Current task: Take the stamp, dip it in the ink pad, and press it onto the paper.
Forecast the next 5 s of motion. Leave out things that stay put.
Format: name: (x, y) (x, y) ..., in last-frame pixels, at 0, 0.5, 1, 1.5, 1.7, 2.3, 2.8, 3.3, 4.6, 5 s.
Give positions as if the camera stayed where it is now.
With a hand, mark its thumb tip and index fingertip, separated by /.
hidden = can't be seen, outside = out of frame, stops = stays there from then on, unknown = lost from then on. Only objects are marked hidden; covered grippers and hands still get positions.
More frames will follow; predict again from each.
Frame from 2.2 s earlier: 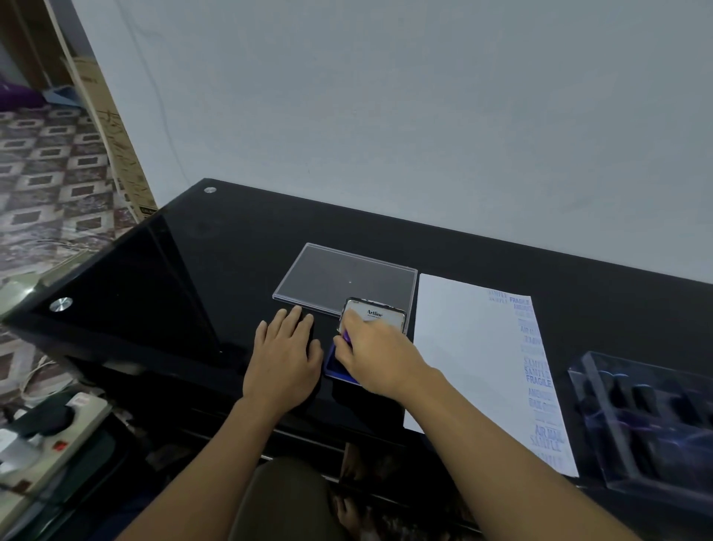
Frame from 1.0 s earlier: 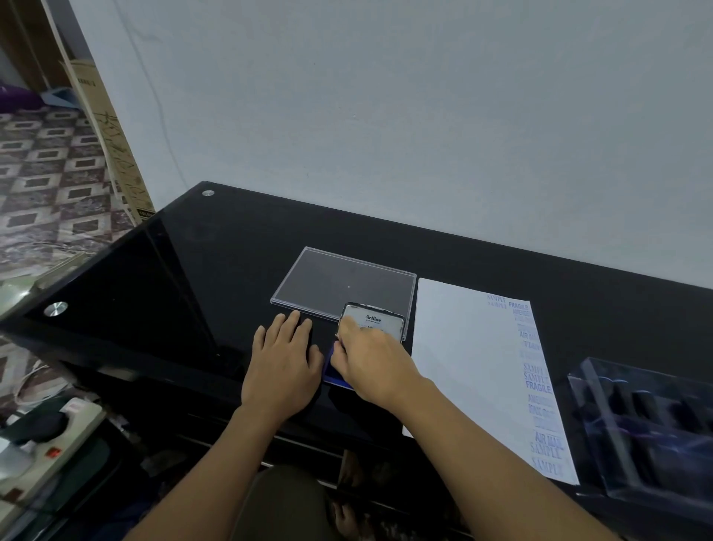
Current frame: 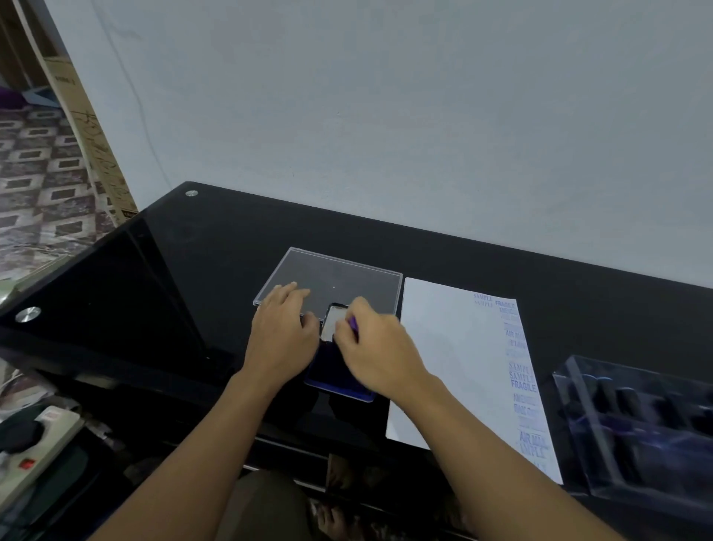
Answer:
purple-handled rubber stamp: (352, 327) (479, 305) (507, 291) (495, 296) (493, 297) (489, 297) (486, 298) (486, 298) (491, 292) (511, 277)
left hand: (308, 312)/(305, 289) (425, 292)/(422, 274) (454, 283)/(450, 273) (456, 294)/(454, 282) (455, 294)/(452, 282) (453, 299)/(452, 284) (453, 298)/(451, 282) (454, 298)/(451, 282) (455, 298)/(453, 281) (456, 291)/(453, 273)
right hand: (340, 317)/(352, 331) (476, 293)/(480, 304) (501, 280)/(507, 291) (487, 285)/(497, 294) (484, 287)/(494, 295) (484, 288)/(494, 297) (485, 288)/(493, 296) (484, 289)/(492, 296) (486, 281)/(493, 291) (500, 265)/(507, 277)

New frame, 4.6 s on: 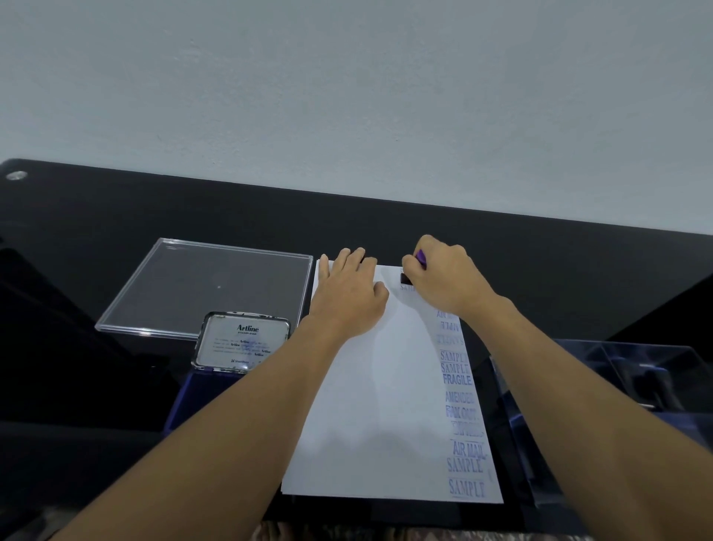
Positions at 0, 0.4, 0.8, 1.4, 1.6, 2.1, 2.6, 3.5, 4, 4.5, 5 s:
purple-handled rubber stamp: (416, 268) (435, 247) (443, 243) (383, 277) (341, 300) (257, 346) (179, 385) (173, 394) stops
left hand: (375, 279)/(373, 257) (375, 271)/(372, 248) (369, 266)/(368, 250) (321, 277)/(317, 261) (270, 287)/(266, 253) (180, 335)/(172, 298) (146, 377)/(137, 341) stops
right hand: (409, 255)/(418, 265) (421, 234)/(431, 248) (433, 231)/(443, 246) (374, 268)/(385, 276) (333, 292)/(347, 298) (242, 330)/(266, 347) (163, 389)/(184, 382) (168, 388)/(181, 385) stops

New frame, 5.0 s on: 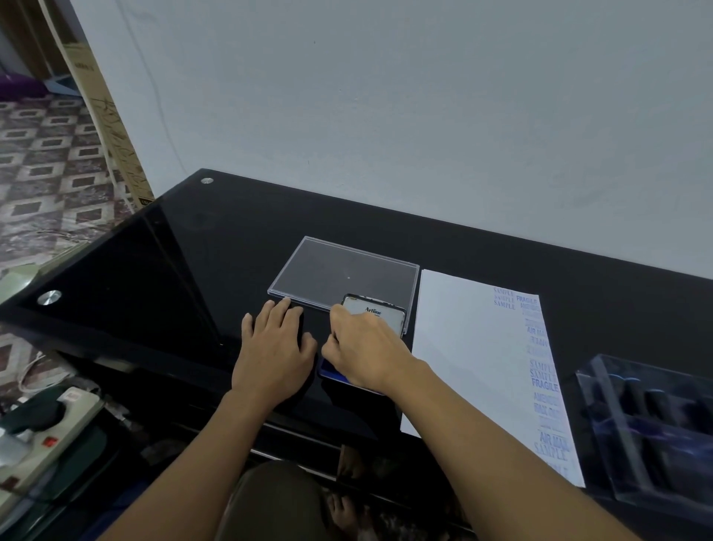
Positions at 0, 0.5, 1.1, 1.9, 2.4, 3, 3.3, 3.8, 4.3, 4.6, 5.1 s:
purple-handled rubber stamp: (333, 338) (333, 339) (375, 299) (524, 294) (524, 293) (515, 296) (513, 297) (508, 299) stops
left hand: (305, 331)/(298, 306) (305, 332)/(298, 306) (324, 300)/(317, 276) (460, 279)/(456, 261) (482, 286)/(478, 272) (475, 300)/(470, 283) stops
right hand: (330, 335)/(340, 336) (330, 334)/(340, 334) (368, 289)/(377, 296) (532, 272)/(530, 286) (517, 286)/(519, 292) (506, 290)/(512, 294) stops

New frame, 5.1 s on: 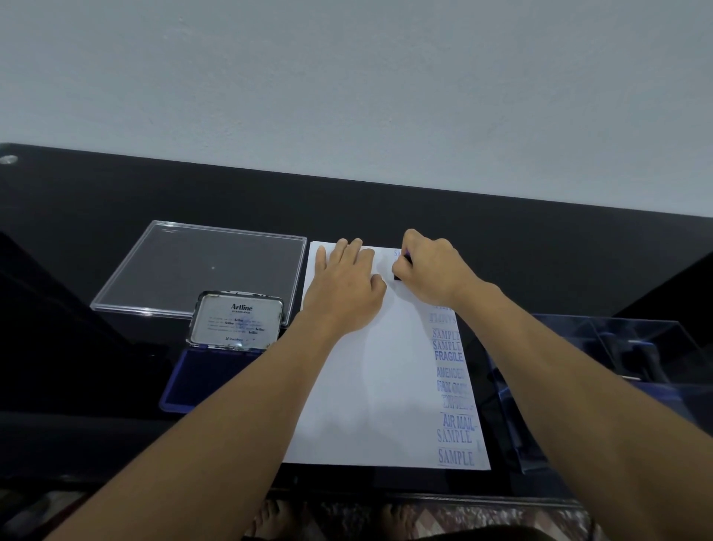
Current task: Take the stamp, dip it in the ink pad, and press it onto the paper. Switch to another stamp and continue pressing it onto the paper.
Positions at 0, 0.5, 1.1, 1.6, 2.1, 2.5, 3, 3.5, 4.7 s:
purple-handled rubber stamp: (403, 264) (403, 264) (404, 265) (404, 263) (430, 233) (434, 229) (495, 253) (695, 389) (675, 429)
left hand: (371, 271)/(369, 249) (373, 271)/(369, 248) (374, 271)/(370, 248) (372, 272)/(370, 249) (365, 264)/(362, 245) (366, 264)/(364, 246) (405, 279)/(398, 257) (568, 359)/(552, 326) (629, 408)/(618, 375)
right hand: (397, 256)/(407, 258) (397, 255)/(407, 257) (398, 256)/(407, 257) (400, 255)/(410, 259) (421, 228)/(431, 235) (424, 223)/(436, 232) (484, 245)/(495, 251) (657, 377)/(674, 386) (655, 434)/(673, 428)

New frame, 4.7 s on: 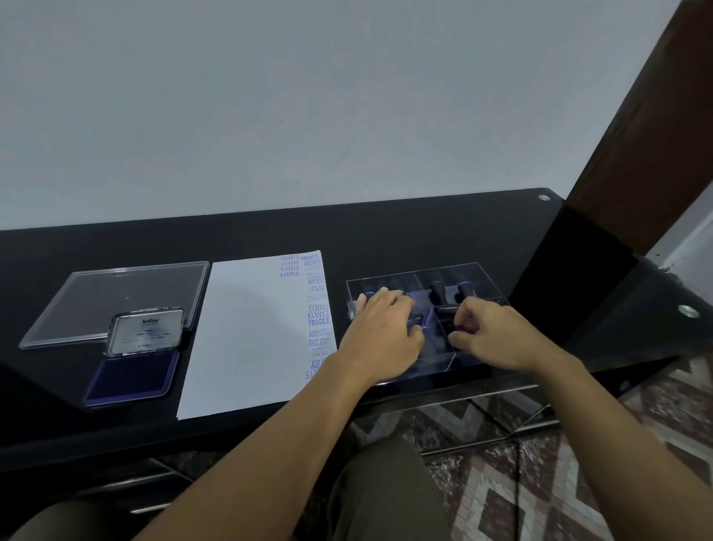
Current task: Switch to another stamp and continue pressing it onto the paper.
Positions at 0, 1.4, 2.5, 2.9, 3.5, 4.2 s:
purple-handled rubber stamp: hidden (391, 334) (404, 294) (341, 298) (178, 318) (94, 350)
left hand: (415, 319)/(416, 302) (364, 321)/(361, 298) (332, 304)/(329, 281) (269, 299)/(269, 279) (116, 329)/(115, 300) (59, 370)/(51, 345)
right hand: (448, 336)/(457, 329) (386, 332)/(401, 323) (394, 292)/(406, 296) (336, 278)/(346, 290) (172, 309)/(186, 313) (81, 348)/(94, 350)

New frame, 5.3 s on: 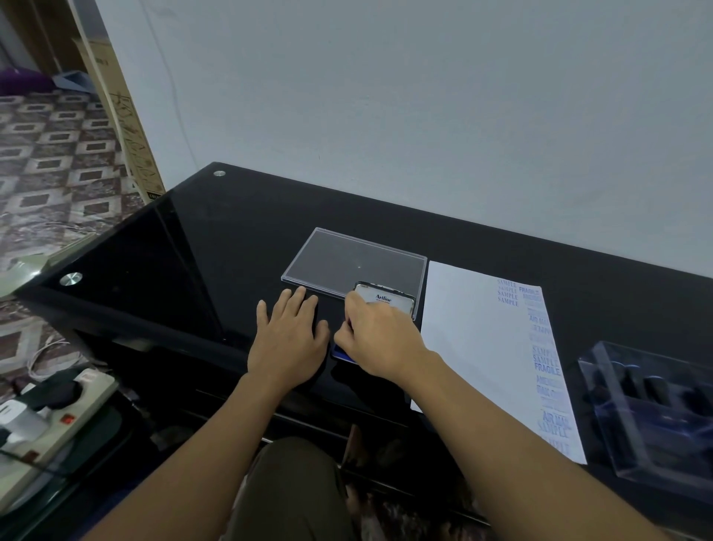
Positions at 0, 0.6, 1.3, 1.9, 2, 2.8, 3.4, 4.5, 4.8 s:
purple-handled rubber stamp: (346, 326) (347, 326) (353, 314) (460, 292) (483, 289) (527, 293) (515, 294) (507, 297) (507, 297)
left hand: (321, 318)/(312, 291) (321, 318)/(311, 291) (321, 312)/(314, 290) (396, 287)/(394, 266) (413, 287)/(410, 267) (480, 283)/(474, 274) (477, 292)/(469, 287) stops
right hand: (344, 319)/(354, 318) (342, 317)/(354, 317) (346, 307)/(357, 309) (455, 286)/(461, 291) (478, 283)/(483, 289) (526, 274)/(531, 289) (512, 281)/(519, 292) stops

